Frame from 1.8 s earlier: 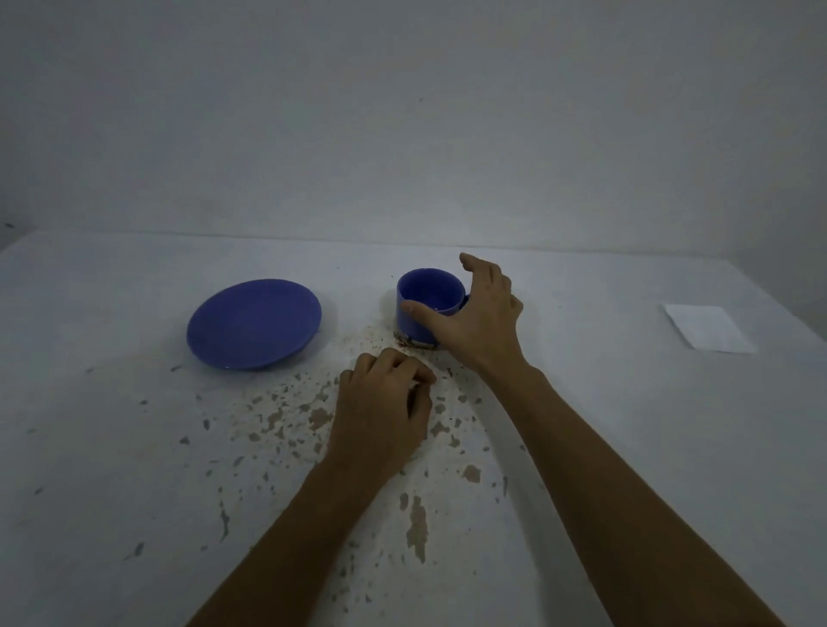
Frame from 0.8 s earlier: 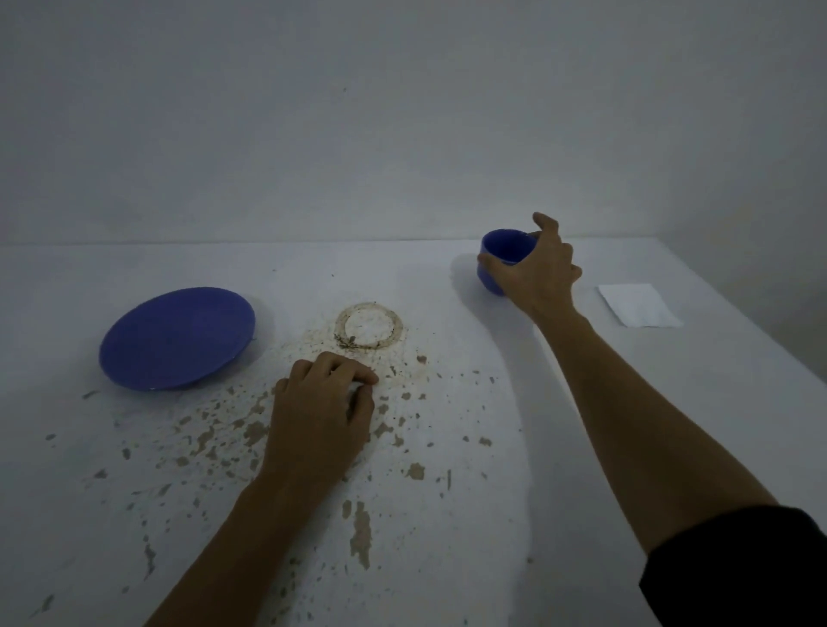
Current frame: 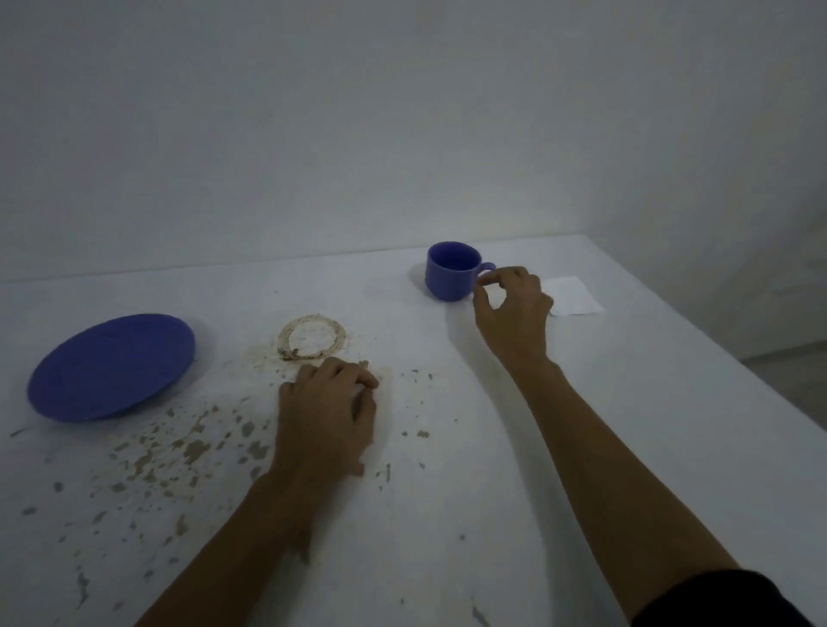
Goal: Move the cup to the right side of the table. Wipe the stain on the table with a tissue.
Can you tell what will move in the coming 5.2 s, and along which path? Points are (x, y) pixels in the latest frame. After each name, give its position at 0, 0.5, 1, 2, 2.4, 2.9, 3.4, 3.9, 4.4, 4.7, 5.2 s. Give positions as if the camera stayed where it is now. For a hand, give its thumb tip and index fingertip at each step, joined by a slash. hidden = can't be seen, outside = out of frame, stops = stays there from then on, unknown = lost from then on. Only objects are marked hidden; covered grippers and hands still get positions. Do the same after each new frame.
white tissue: (569, 296) (569, 296) (505, 304) (285, 399) (296, 411) (297, 444) (403, 308) (335, 354) (356, 343) (329, 349) (325, 352)
left hand: (363, 387)/(369, 387) (458, 396)/(460, 392) (452, 385)/(458, 382) (269, 407)/(276, 402) (250, 405)/(271, 406) (250, 403)/(271, 409) (303, 441)/(296, 411) (301, 436)/(294, 410) stops
right hand: (478, 286)/(484, 280) (539, 304)/(556, 303) (518, 314)/(516, 319) (291, 408)/(286, 406) (318, 392)/(311, 409) (284, 405)/(304, 395) (395, 299)/(393, 307) (300, 379)/(328, 360) (355, 376)/(341, 338) (336, 404)/(311, 351) (338, 407)/(310, 355)

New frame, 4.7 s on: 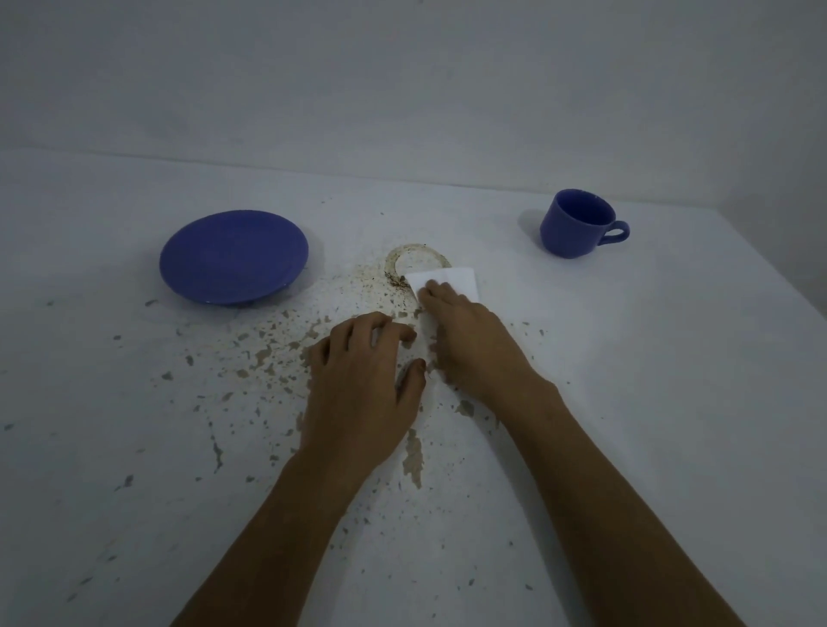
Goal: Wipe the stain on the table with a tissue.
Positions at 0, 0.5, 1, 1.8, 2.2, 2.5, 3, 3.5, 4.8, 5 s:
white tissue: (445, 283) (440, 285) (434, 272) (402, 283) (436, 274) (445, 283) (459, 264) (427, 258) (452, 250) (444, 269)
left hand: (413, 361)/(404, 336) (413, 362)/(404, 338) (414, 362)/(404, 338) (413, 368)/(396, 354) (414, 371)/(402, 365) stops
right hand: (441, 340)/(423, 281) (443, 344)/(422, 285) (433, 329)/(417, 283) (401, 334)/(379, 292) (442, 322)/(417, 277) (457, 333)/(430, 284) (465, 304)/(443, 270) (437, 310)/(413, 276) (444, 286)/(438, 279) (439, 299)/(434, 293)

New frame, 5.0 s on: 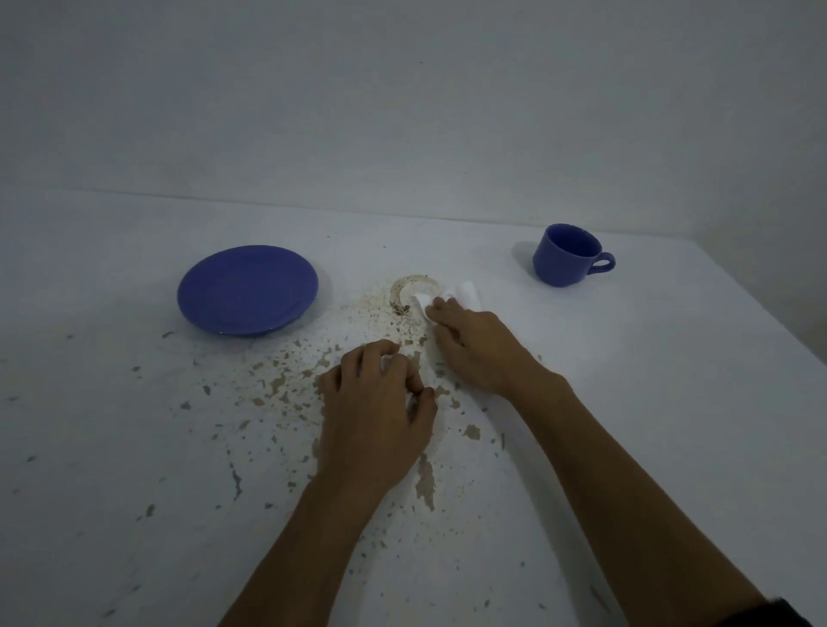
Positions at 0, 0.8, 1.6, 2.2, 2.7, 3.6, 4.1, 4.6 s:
white tissue: (447, 299) (445, 283) (431, 278) (430, 275) (431, 275) (413, 276) (422, 274) (397, 280)
right hand: (444, 327)/(438, 321) (458, 299)/(443, 285) (439, 289)/(438, 261) (444, 285)/(432, 284) (438, 276)/(436, 282) (425, 280)/(416, 275) (440, 275)/(424, 274) (417, 287)/(403, 287)

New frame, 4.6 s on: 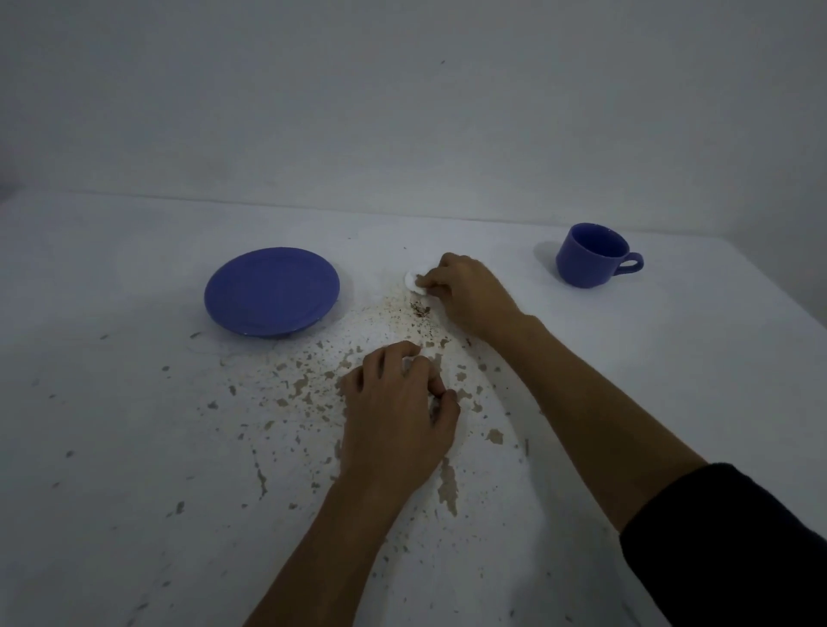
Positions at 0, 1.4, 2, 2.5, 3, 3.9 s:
white tissue: (417, 282) (421, 297) (439, 293) (434, 303) (418, 305) (410, 310)
right hand: (438, 288)/(423, 288) (444, 295)/(430, 289) (449, 284)/(437, 282) (451, 291)/(450, 285) (428, 299)/(428, 295) (431, 307)/(419, 303)

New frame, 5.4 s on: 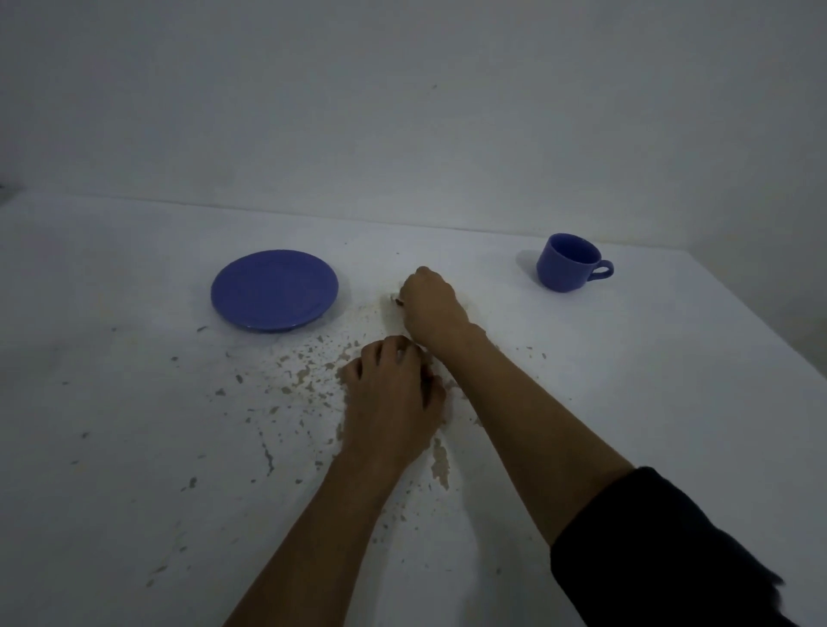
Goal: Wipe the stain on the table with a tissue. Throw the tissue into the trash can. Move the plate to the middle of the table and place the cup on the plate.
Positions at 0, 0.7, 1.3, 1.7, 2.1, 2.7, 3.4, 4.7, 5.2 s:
white tissue: (395, 299) (462, 284) (418, 338) (441, 384) (557, 446) outside outside hidden hidden
left hand: (431, 375)/(418, 368) (431, 375)/(421, 375) (425, 371)/(418, 374) (423, 360)/(417, 363) (520, 428)/(517, 431) outside outside (262, 407)/(264, 391) (260, 320)/(255, 309)
right hand: (419, 304)/(411, 300) (473, 293)/(468, 281) (429, 336)/(413, 325) (444, 371)/(438, 370) (562, 424)/(550, 407) outside outside (322, 416)/(314, 400) (330, 419)/(317, 404)

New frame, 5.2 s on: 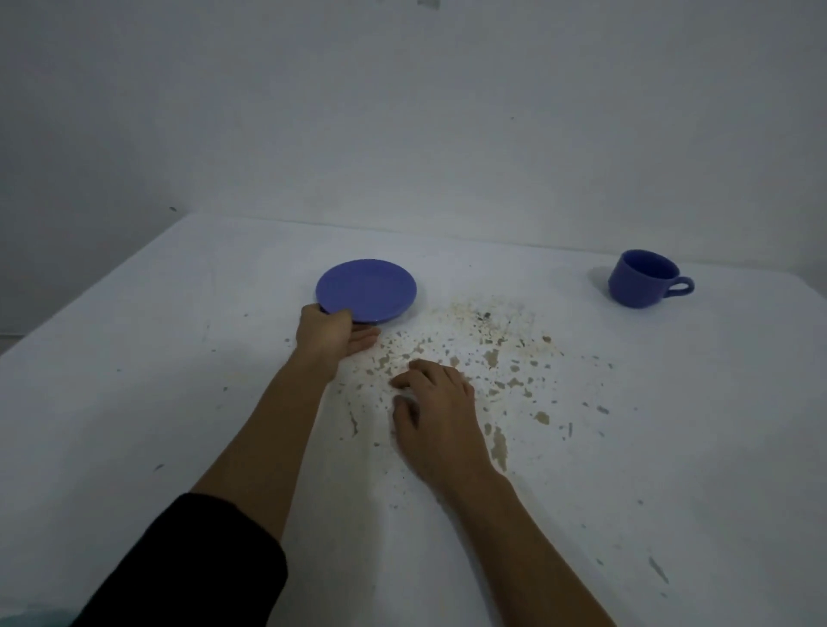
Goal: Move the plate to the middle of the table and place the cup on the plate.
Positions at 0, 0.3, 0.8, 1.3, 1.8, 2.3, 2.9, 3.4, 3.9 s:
blue cup: (642, 279) (642, 279) (642, 279) (642, 279) (642, 279) (640, 279) (560, 271) (505, 291) (502, 290)
blue plate: (366, 291) (428, 285) (499, 306) stops
left hand: (352, 313)/(348, 305) (400, 306)/(396, 296) (469, 316)/(469, 310) (479, 334)/(482, 331) (534, 407)/(543, 405) (534, 401)/(540, 404) stops
right hand: (405, 397)/(394, 384) (403, 402)/(393, 385) (407, 416)/(399, 396) (522, 358)/(517, 352) (633, 313)/(662, 297) (682, 285)/(681, 287) (606, 281)/(602, 278) (550, 290)/(542, 288) (546, 284)/(531, 278)

